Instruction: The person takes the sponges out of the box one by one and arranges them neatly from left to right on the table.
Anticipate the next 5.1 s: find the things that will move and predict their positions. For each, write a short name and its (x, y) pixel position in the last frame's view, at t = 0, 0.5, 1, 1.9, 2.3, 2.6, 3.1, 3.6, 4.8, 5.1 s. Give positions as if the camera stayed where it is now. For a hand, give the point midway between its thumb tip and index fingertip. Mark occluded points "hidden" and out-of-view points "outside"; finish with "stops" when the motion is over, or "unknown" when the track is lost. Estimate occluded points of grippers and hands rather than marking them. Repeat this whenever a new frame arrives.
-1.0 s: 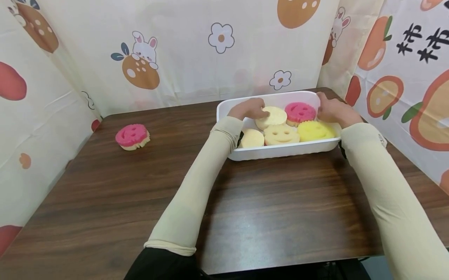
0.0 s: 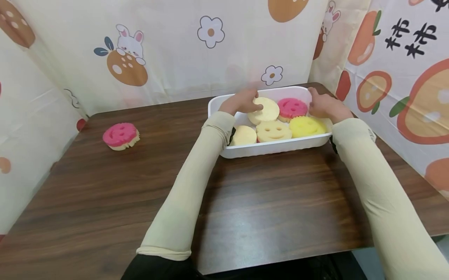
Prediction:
pale yellow round sponge: (264, 110) (260, 108) (261, 105) (256, 100) (251, 96) (248, 93) (246, 91) (242, 88) (224, 83) (217, 82)
left hand: (260, 103) (256, 98) (256, 98) (253, 89) (248, 85) (245, 82) (246, 79) (242, 76) (218, 68) (211, 68)

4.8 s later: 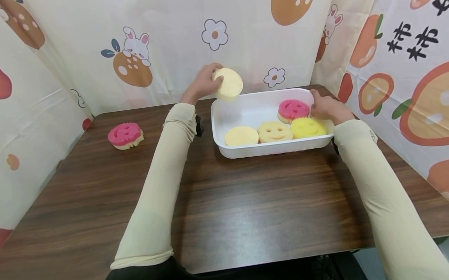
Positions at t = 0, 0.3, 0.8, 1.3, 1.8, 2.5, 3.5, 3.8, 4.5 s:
pale yellow round sponge: (227, 84) (221, 83) (211, 85) (201, 88) (190, 96) (178, 109) (168, 121) (166, 125) (162, 128)
left hand: (222, 70) (215, 70) (204, 71) (194, 73) (185, 81) (176, 94) (168, 107) (166, 110) (163, 113)

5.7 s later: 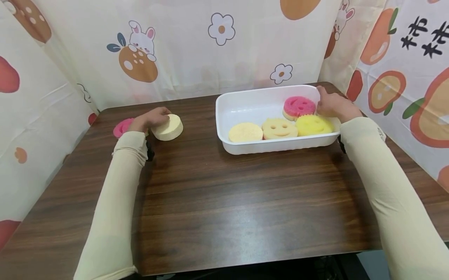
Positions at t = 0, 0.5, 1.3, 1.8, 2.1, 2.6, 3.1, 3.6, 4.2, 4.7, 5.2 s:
left hand: (168, 116) (167, 117) (173, 108) (178, 101) (179, 94) (185, 80) (193, 71) (203, 63) (218, 61) (230, 65) (244, 70)

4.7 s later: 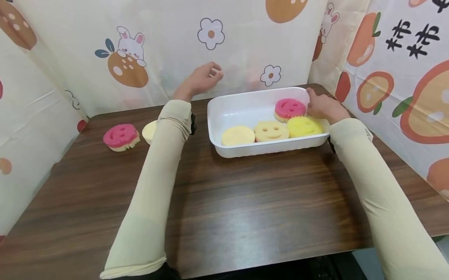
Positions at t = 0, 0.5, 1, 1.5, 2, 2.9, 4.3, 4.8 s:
left hand: (222, 70) (236, 75) (245, 79) (253, 80) (259, 82) (268, 90) (279, 95) (287, 97)

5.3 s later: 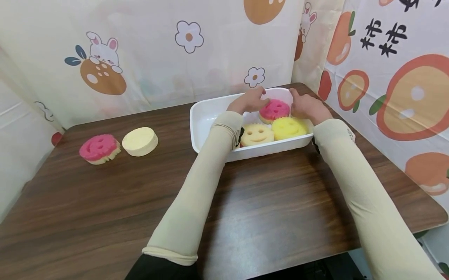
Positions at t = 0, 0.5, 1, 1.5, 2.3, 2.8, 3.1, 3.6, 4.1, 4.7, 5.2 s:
pink smiley sponge: (274, 110) (275, 110) (275, 111) (275, 111) (275, 110) (272, 109) (273, 105) (268, 101) (262, 100) (256, 95) (240, 93)
left hand: (269, 97) (272, 99) (274, 102) (273, 106) (273, 108) (272, 107) (271, 102) (266, 95) (260, 97) (253, 90) (237, 86)

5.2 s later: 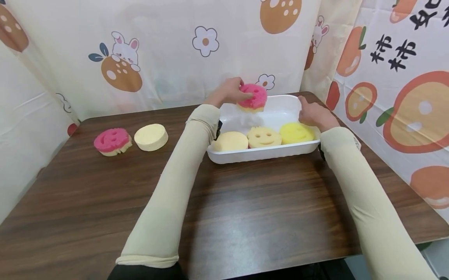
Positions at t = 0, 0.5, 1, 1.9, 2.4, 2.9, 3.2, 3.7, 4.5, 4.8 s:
pink smiley sponge: (251, 97) (237, 95) (224, 90) (201, 89) (191, 94) (184, 98) (182, 103) (184, 110) (187, 125) (188, 126)
left hand: (249, 91) (235, 86) (220, 81) (196, 80) (186, 84) (182, 87) (179, 93) (182, 101) (187, 116) (188, 117)

